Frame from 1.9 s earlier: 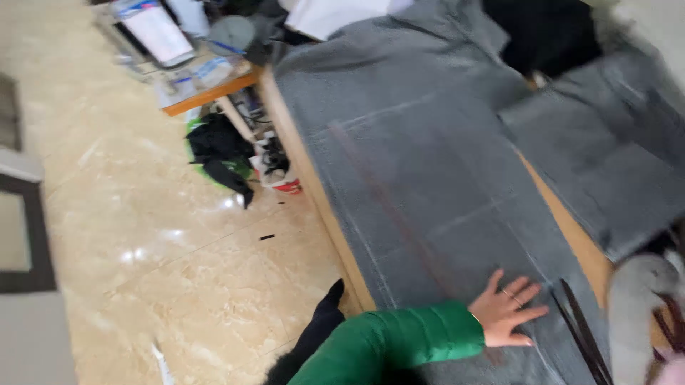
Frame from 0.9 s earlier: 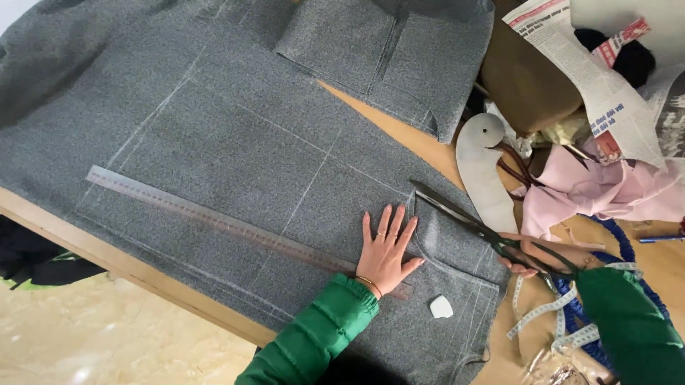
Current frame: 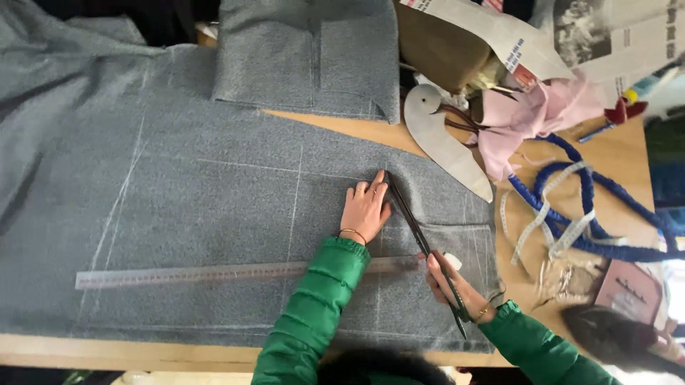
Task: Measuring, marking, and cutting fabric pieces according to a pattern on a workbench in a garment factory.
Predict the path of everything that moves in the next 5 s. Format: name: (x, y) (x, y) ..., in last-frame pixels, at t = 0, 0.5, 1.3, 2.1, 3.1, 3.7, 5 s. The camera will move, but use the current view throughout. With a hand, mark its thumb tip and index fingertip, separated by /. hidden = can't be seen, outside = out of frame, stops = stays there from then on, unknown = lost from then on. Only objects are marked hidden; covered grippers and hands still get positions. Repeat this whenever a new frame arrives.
large black tailor scissors: (426, 251) (426, 257) (453, 240) (453, 186) (444, 178) (421, 177) (377, 174)
left hand: (386, 204)/(384, 188) (388, 207)/(387, 188) (407, 214)/(384, 187) (411, 226)/(385, 200) (413, 226)/(384, 199) (413, 230)/(388, 200) (403, 239)/(383, 212)
right hand: (430, 260)/(410, 258) (414, 256)/(416, 260) (464, 248)/(443, 238) (471, 190)/(444, 186) (453, 190)/(429, 175) (424, 181)/(408, 169) (383, 181)/(378, 167)

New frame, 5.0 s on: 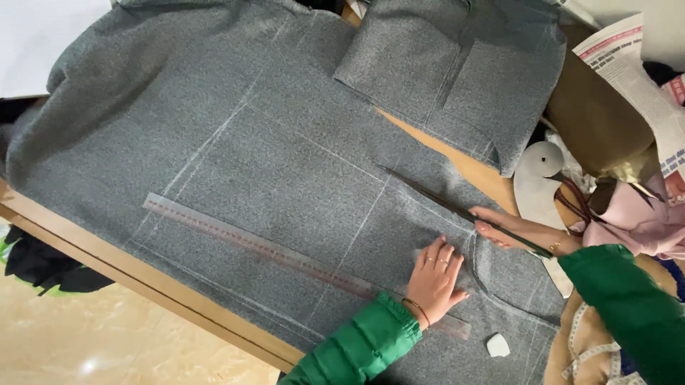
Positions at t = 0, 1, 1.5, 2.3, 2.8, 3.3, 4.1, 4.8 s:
large black tailor scissors: (471, 217) (415, 189) (386, 170) (361, 155) (343, 144) (336, 140) (333, 157) outside
long clear ruler with red markings: (300, 262) (300, 262) (300, 262) (300, 262) (300, 262) (300, 262) (300, 262) (374, 273)
left hand: (467, 294)/(459, 258) (440, 320)/(448, 274) (413, 306)/(419, 260) (397, 289)/(406, 249) (397, 292)/(407, 250) (397, 293)/(407, 252) (332, 312)/(353, 286) (281, 208)/(279, 186)
right hand: (479, 230)/(471, 208) (418, 201)/(417, 182) (391, 182)/(395, 164) (362, 163)/(369, 151) (356, 151)/(354, 139) (352, 148)/(349, 136) (321, 178)/(332, 160) outside

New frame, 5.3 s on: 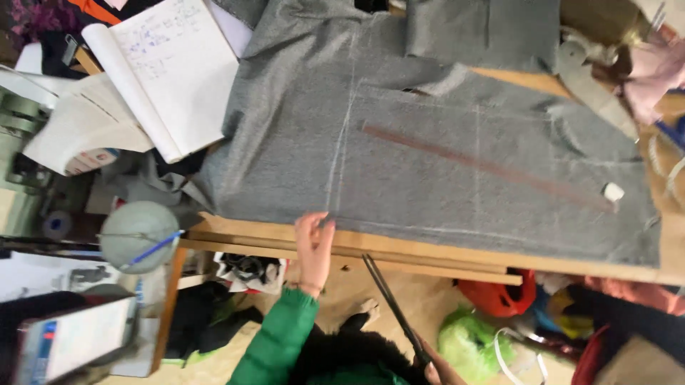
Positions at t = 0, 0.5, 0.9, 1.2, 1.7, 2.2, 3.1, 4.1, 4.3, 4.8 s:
large black tailor scissors: (407, 329) (330, 311) (298, 269) (298, 263) (297, 265) (301, 237) (302, 219) (309, 176) (311, 160) (314, 150)
left hand: (332, 223)/(330, 215) (286, 225)/(294, 212) (288, 222)/(300, 211) (287, 221)/(300, 211) (287, 219)/(299, 211) (285, 218)/(299, 214) (268, 208)/(286, 206) (238, 204)/(257, 200) (234, 203)/(255, 198) (226, 202)/(246, 195)
right hand: (429, 366)/(419, 341) (334, 319)/(327, 303) (285, 282)/(303, 261) (285, 273)/(304, 256) (288, 268)/(293, 269) (296, 235)/(293, 247) (300, 203)/(295, 224) (311, 169)/(295, 189) (312, 151)/(297, 176) (316, 138)/(303, 162)

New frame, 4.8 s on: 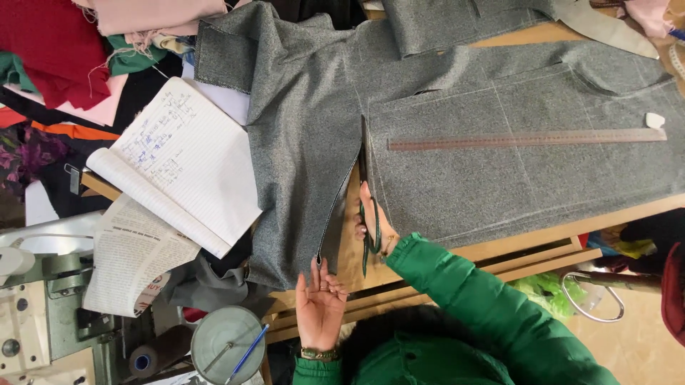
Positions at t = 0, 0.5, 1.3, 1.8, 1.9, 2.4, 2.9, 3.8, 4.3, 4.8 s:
large black tailor scissors: (365, 192) (367, 186) (368, 181) (368, 183) (370, 192) (485, 271) (639, 294) (568, 146) (644, 170) outside
chalk-marked gray fabric: (444, 158) (446, 155) (448, 156) (449, 157) (449, 159) (465, 165) (432, 159) (437, 147) (447, 136) (470, 136)
left hand: (301, 276)/(315, 260) (299, 277)/(313, 261) (301, 278)/(313, 260) (303, 275)/(313, 256) (302, 276)/(312, 256) (396, 258)/(375, 238) (383, 195)/(360, 174) (346, 163)/(333, 162) (464, 185)/(431, 170) outside
right hand: (365, 181)/(357, 206) (365, 173)/(360, 199) (365, 166)/(360, 193) (366, 171)/(362, 197) (373, 179)/(366, 203) (491, 293)/(474, 270) (635, 314)/(638, 300) (577, 170)/(582, 148) (655, 191)/(649, 167) outside

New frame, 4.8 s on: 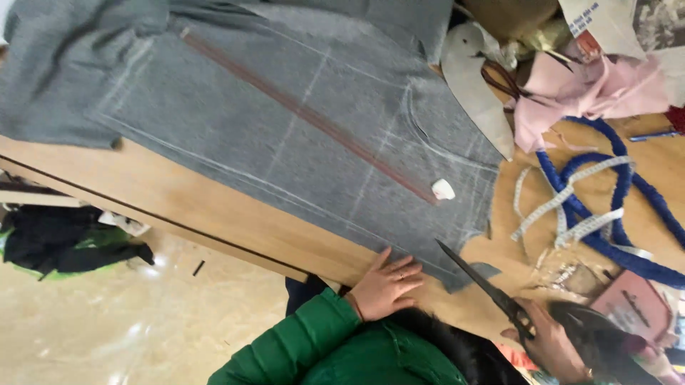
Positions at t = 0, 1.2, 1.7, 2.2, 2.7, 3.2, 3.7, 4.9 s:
large black tailor scissors: (501, 299) (513, 304) (503, 304) (497, 304) (474, 291) (463, 285) (437, 272) (368, 244)
chalk-marked gray fabric: (230, 102) (244, 116) (248, 117) (240, 121) (237, 122) (237, 123) (237, 120) (236, 110)
left hand: (412, 302)/(422, 278) (444, 279)/(442, 286) (445, 283)/(445, 287) (446, 284)/(443, 285) (446, 291)/(443, 291) (448, 294)/(445, 293) (449, 297)/(447, 296) (453, 304)/(453, 307)
right hand: (503, 333)/(511, 299) (526, 319)/(500, 303) (519, 317)/(494, 293) (503, 307)/(487, 297) (490, 300)/(471, 285) (469, 295)/(453, 281) (444, 281)/(437, 272) (374, 254)/(384, 259)

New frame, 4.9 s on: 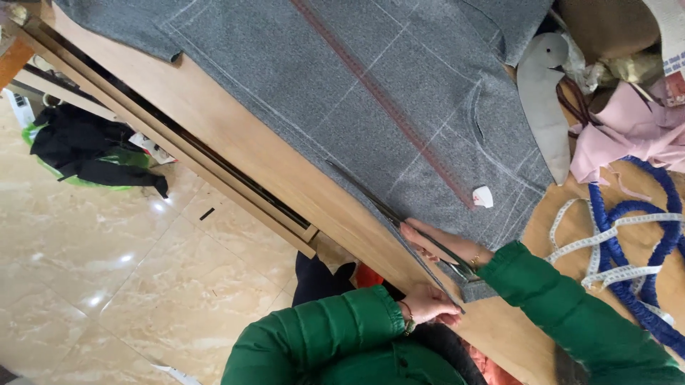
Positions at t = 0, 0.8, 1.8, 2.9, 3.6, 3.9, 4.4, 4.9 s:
large black tailor scissors: (400, 222) (366, 195) (333, 167) (378, 205) (351, 178) (349, 175) (320, 152) (325, 152)
chalk-marked gray fabric: (300, 59) (309, 55) (301, 48) (281, 42) (259, 21) stops
left hand: (461, 309)/(461, 313) (463, 314)/(462, 319) (448, 311)/(439, 313) (120, 5)/outside (224, 83)/(194, 51) (224, 82)/(194, 50) (213, 73)/(182, 45) (200, 62)/(173, 38)
right hand: (405, 233)/(411, 243) (367, 197)/(377, 216) (329, 171)/(343, 189) (381, 206)/(383, 199) (359, 186)/(358, 179) (350, 183)/(356, 173) (320, 158)/(320, 175) (324, 159)/(336, 164)

